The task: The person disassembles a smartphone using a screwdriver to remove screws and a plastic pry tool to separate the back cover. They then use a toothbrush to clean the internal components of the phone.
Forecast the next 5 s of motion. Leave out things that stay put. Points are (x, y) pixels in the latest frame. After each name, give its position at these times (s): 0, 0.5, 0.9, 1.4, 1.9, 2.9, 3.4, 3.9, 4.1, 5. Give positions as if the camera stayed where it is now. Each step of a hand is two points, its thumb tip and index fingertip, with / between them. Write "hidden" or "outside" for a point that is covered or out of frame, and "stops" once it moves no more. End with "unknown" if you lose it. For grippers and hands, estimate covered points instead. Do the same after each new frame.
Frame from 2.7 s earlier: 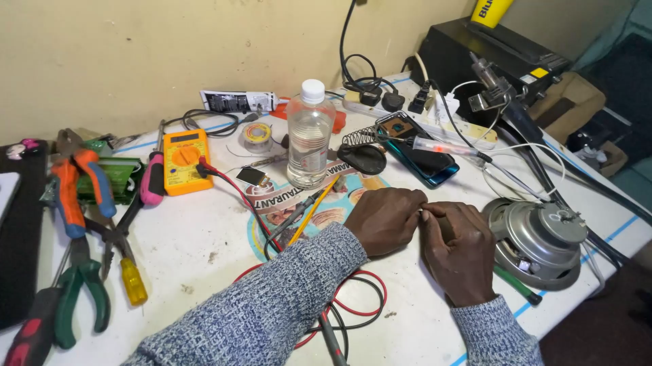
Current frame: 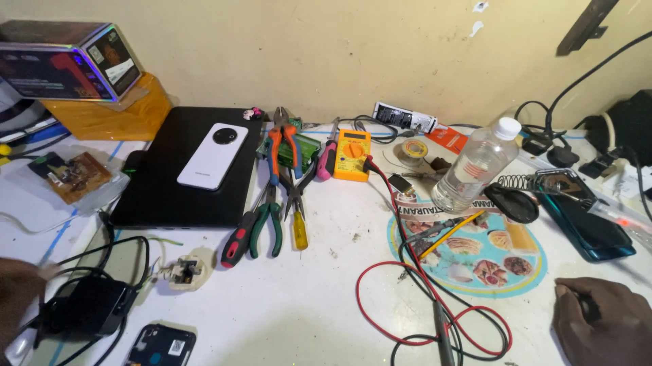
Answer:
black smartphone with exposed battery: (155, 360) (256, 336) (340, 316) (450, 291) (531, 311) (530, 309) (517, 306) (530, 308) stops
black plastic motherboard cover: (165, 344) (269, 305) (354, 273) (465, 232) (557, 273) (555, 272) (544, 267) (553, 269) stops
right hand: (564, 288)/(559, 280) (563, 295)/(557, 289) (563, 291)/(557, 285) (561, 289)/(556, 285) (625, 275)/(596, 271) (590, 279)/(585, 260) (595, 284)/(595, 261) (589, 285)/(598, 256) (591, 288)/(595, 257) (610, 289)/(600, 256)

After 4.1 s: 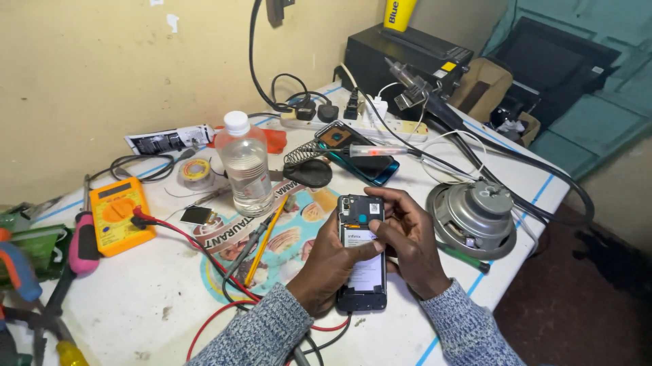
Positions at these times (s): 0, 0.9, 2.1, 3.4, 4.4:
black smartphone with exposed battery: (362, 253) (362, 253) (346, 240) (345, 236) (352, 244)
green precision screwdriver: (459, 256) (459, 256) (415, 198) (440, 191) (407, 197)
black plastic motherboard cover: (361, 211) (362, 210) (336, 201) (338, 195) (354, 201)
left hand: (387, 244)/(372, 211) (386, 246)/(372, 214) (307, 191)/(366, 201) (308, 185)/(368, 193) (329, 186)/(383, 198)
right hand: (373, 223)/(367, 193) (383, 216)/(370, 190) (424, 201)/(418, 205) (430, 200)/(420, 163) (408, 195)/(408, 189)

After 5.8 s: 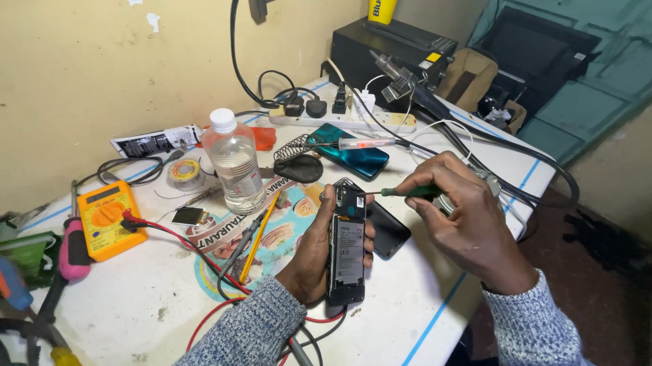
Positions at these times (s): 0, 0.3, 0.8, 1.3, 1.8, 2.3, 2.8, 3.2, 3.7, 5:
black smartphone with exposed battery: (347, 245) (349, 251) (351, 252) (351, 251) (352, 251) (351, 248) (334, 232) (340, 238) (345, 240) (349, 244)
green precision screwdriver: (410, 192) (412, 195) (418, 200) (418, 195) (412, 195) (417, 193) (424, 200) (434, 189) (421, 196) (419, 197)
black plastic motherboard cover: (350, 202) (352, 209) (357, 209) (355, 209) (354, 208) (352, 205) (326, 192) (337, 198) (346, 197) (353, 202)
left hand: (328, 188)/(375, 198) (329, 192)/(375, 200) (332, 192)/(382, 204) (330, 193)/(381, 203) (330, 192)/(377, 203) (327, 190)/(377, 201) (297, 184)/(357, 189) (309, 185)/(365, 195) (316, 183)/(372, 193) (331, 188)/(376, 201)
right hand: (407, 198)/(401, 189) (407, 198)/(404, 192) (410, 194)/(413, 189) (412, 201)/(411, 187) (410, 200)/(412, 190) (411, 197)/(419, 191) (415, 200)/(423, 198) (430, 186)/(434, 186) (413, 189)/(419, 192) (421, 201)/(412, 192)

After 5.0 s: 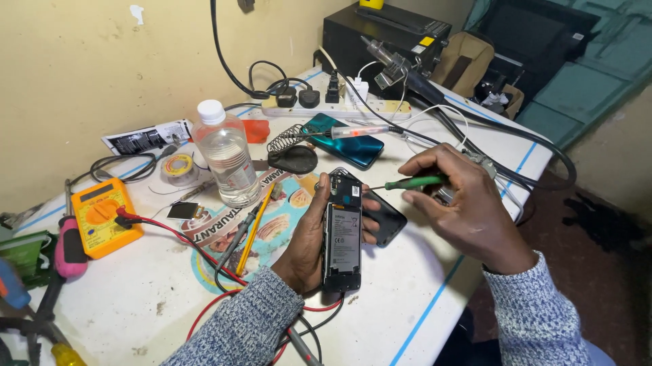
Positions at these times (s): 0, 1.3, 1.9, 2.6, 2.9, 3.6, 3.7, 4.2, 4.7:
black smartphone with exposed battery: (343, 233) (341, 232) (330, 224) (342, 235) (343, 235) (347, 238) stops
green precision screwdriver: (412, 183) (407, 187) (414, 186) (383, 194) (382, 196) (390, 195) (390, 194) (394, 189) (395, 193)
black plastic motherboard cover: (346, 191) (341, 190) (322, 184) (343, 194) (344, 194) (348, 196) stops
left hand: (324, 177)/(370, 189) (317, 177)/(367, 188) (294, 174)/(350, 176) (319, 177)/(370, 185) (319, 176)/(369, 185) (327, 179)/(370, 191) (328, 179)/(372, 200) (327, 179)/(368, 186) (328, 180)/(368, 186)
right hand: (414, 187)/(405, 178) (398, 189)/(403, 183) (407, 191)/(409, 185) (380, 196)/(378, 187) (375, 198)/(374, 192) (395, 199)/(383, 197) (401, 208)/(378, 193) (396, 193)/(387, 179) (401, 190)/(389, 186)

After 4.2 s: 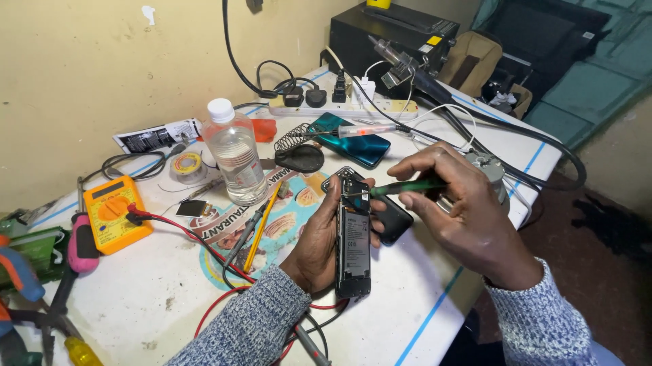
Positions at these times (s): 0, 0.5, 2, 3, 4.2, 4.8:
black smartphone with exposed battery: (354, 238) (354, 237) (338, 227) (349, 236) (360, 244) (359, 242)
green precision screwdriver: (400, 187) (401, 190) (423, 185) (399, 180) (413, 179) (412, 175)
black plastic motherboard cover: (356, 196) (355, 194) (334, 186) (356, 194) (365, 201) (363, 200)
left hand: (333, 177)/(374, 184) (334, 177)/(374, 185) (305, 173)/(361, 178) (330, 176)/(385, 191) (348, 184)/(380, 192) (347, 184)/(379, 194)
right hand: (402, 191)/(393, 177) (408, 188)/(395, 183) (415, 189)/(414, 182) (397, 180)/(395, 172) (416, 185)/(398, 178) (413, 175)/(411, 175)

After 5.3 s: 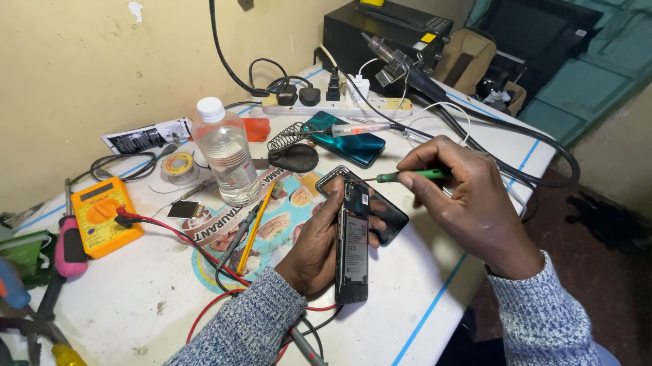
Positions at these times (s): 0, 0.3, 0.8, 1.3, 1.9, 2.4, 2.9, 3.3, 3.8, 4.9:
black smartphone with exposed battery: (354, 242) (354, 241) (336, 229) (335, 227) (341, 232) (347, 240) stops
green precision screwdriver: (406, 176) (406, 175) (417, 175) (419, 180) (423, 150) (385, 212) (372, 238) (383, 231) (435, 168) (427, 206)
black plastic motherboard cover: (357, 199) (356, 199) (332, 187) (331, 186) (341, 190) (354, 196) (353, 198) (364, 185) (406, 179) (386, 181)
left hand: (340, 184)/(372, 192) (338, 183)/(373, 192) (307, 173)/(357, 178) (305, 171)/(356, 177) (317, 175)/(366, 183) (332, 175)/(373, 195) (332, 186)/(372, 203) (334, 186)/(376, 202) (336, 181)/(395, 198) (332, 180)/(388, 209)
right hand: (405, 174)/(402, 173) (398, 178)/(400, 171) (413, 177)/(414, 170) (414, 181)/(415, 175) (397, 172)/(420, 180) (367, 212)/(371, 190) (353, 213)/(382, 222) (371, 193)/(391, 218) (428, 180)/(436, 192) (386, 197)/(394, 198)

